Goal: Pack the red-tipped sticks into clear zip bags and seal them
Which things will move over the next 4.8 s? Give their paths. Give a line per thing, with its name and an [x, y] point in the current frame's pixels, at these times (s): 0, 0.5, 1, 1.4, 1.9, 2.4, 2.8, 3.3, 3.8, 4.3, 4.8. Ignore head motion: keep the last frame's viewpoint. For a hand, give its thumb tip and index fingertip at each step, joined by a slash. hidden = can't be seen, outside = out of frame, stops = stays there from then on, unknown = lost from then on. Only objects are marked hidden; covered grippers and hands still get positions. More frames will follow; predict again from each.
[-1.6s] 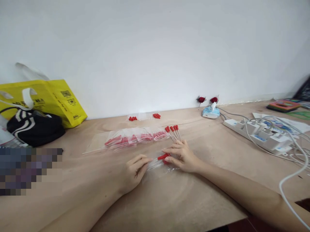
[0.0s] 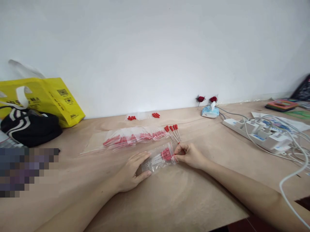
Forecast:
red-tipped clear stick: [176, 140] [176, 140] [176, 140] [176, 140] [180, 139] [190, 145] [190, 149] [189, 150] [189, 145] [175, 157] [170, 161]
right hand: [172, 158]/[175, 156] [172, 158]/[173, 159] [171, 161]/[175, 161] [177, 152]/[178, 155] [185, 141]/[187, 144] [200, 144]/[199, 143] [199, 148]/[199, 147] [198, 148]/[197, 148] [199, 143]/[200, 143] [181, 156]/[182, 155] [180, 162]/[172, 155]

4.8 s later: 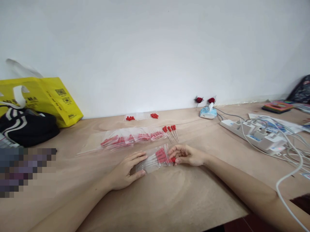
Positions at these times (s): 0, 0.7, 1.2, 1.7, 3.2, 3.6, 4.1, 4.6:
clear zip bag: hidden hidden hidden hidden [85, 171] [152, 162] [155, 162] [151, 165]
red-tipped clear stick: [167, 161] [161, 164] hidden hidden hidden hidden hidden hidden
red-tipped clear stick: [176, 132] [176, 132] [176, 132] [176, 132] [176, 132] [176, 131] [180, 127] [178, 145]
left hand: [144, 172]/[148, 158] [144, 173]/[148, 158] [145, 176]/[149, 157] [144, 176]/[148, 157] [91, 183]/[90, 178] [159, 186]/[157, 168] [153, 170]/[158, 161] [151, 178]/[156, 160]
right hand: [177, 163]/[170, 156] [169, 161]/[173, 162] [167, 166]/[173, 162] [164, 155]/[171, 156] [177, 133]/[176, 133] [172, 131]/[175, 132] [177, 126]/[178, 123] [178, 140]/[181, 135]

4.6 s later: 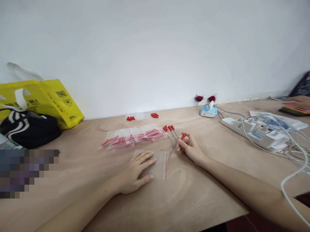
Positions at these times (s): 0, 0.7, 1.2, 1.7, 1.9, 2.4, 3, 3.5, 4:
clear zip bag: [152, 164] [152, 164] [151, 160] [150, 161] [149, 161] [155, 161] [154, 161] [154, 159] [158, 158]
red-tipped clear stick: [178, 145] [174, 148] [163, 156] [157, 161] [156, 161] [161, 160] [159, 161] [158, 161] [162, 159]
left hand: [152, 177]/[157, 160] [154, 176]/[156, 160] [153, 170]/[151, 154] [152, 166]/[154, 156] [152, 166]/[154, 157] [141, 174]/[149, 161] [146, 173]/[152, 160] [146, 166]/[154, 161] [144, 166]/[150, 156]
right hand: [178, 140]/[181, 134] [176, 141]/[179, 137] [167, 157]/[169, 155] [166, 159]/[164, 156] [162, 160]/[162, 159] [169, 153]/[169, 154] [163, 158]/[166, 159] [161, 164]/[162, 162] [170, 151]/[175, 154]

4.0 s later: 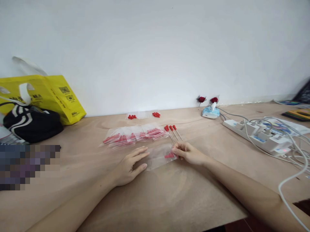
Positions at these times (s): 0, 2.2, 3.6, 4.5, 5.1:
red-tipped clear stick: [177, 132] [183, 128] [161, 154] hidden hidden
red-tipped clear stick: [174, 133] [174, 133] [174, 133] [175, 138] [176, 142]
right hand: [171, 150]/[176, 153] [182, 130]/[183, 125] [167, 149]/[169, 148] unknown

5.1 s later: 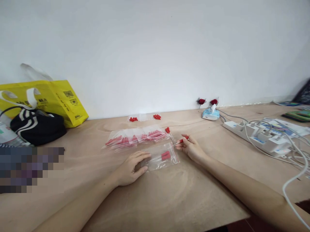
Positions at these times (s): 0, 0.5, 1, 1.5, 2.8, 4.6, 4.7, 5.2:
red-tipped clear stick: [177, 143] [162, 155] hidden hidden hidden hidden hidden hidden
red-tipped clear stick: [171, 134] [171, 134] [171, 134] [170, 133] [176, 142] [163, 154] [162, 154] hidden
right hand: [181, 137]/[183, 135] [169, 150]/[170, 149] [171, 146]/[172, 148] [168, 135]/[170, 131] [178, 137]/[182, 136] [166, 148]/[166, 151] [165, 148]/[167, 150] [174, 135]/[177, 138]

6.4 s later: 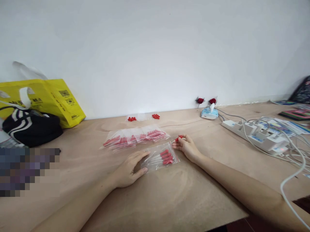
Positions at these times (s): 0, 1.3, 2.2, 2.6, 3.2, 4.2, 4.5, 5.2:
clear zip bag: [160, 157] [159, 158] [168, 163] [177, 158] [177, 143] stops
red-tipped clear stick: [172, 144] [161, 152] hidden hidden hidden hidden hidden hidden
left hand: [145, 169]/[150, 153] [146, 169]/[153, 156] [157, 170]/[162, 161] [166, 156]/[175, 153] [171, 153]/[171, 157] [167, 150]/[169, 150] [166, 149]/[168, 150] [169, 148]/[170, 149]
right hand: [178, 138]/[179, 136] [164, 146]/[169, 148] [180, 174]/[172, 160] [178, 172]/[181, 165] [177, 151]/[178, 151] [188, 152]/[187, 153] [188, 153]/[188, 153] [185, 150]/[185, 151]

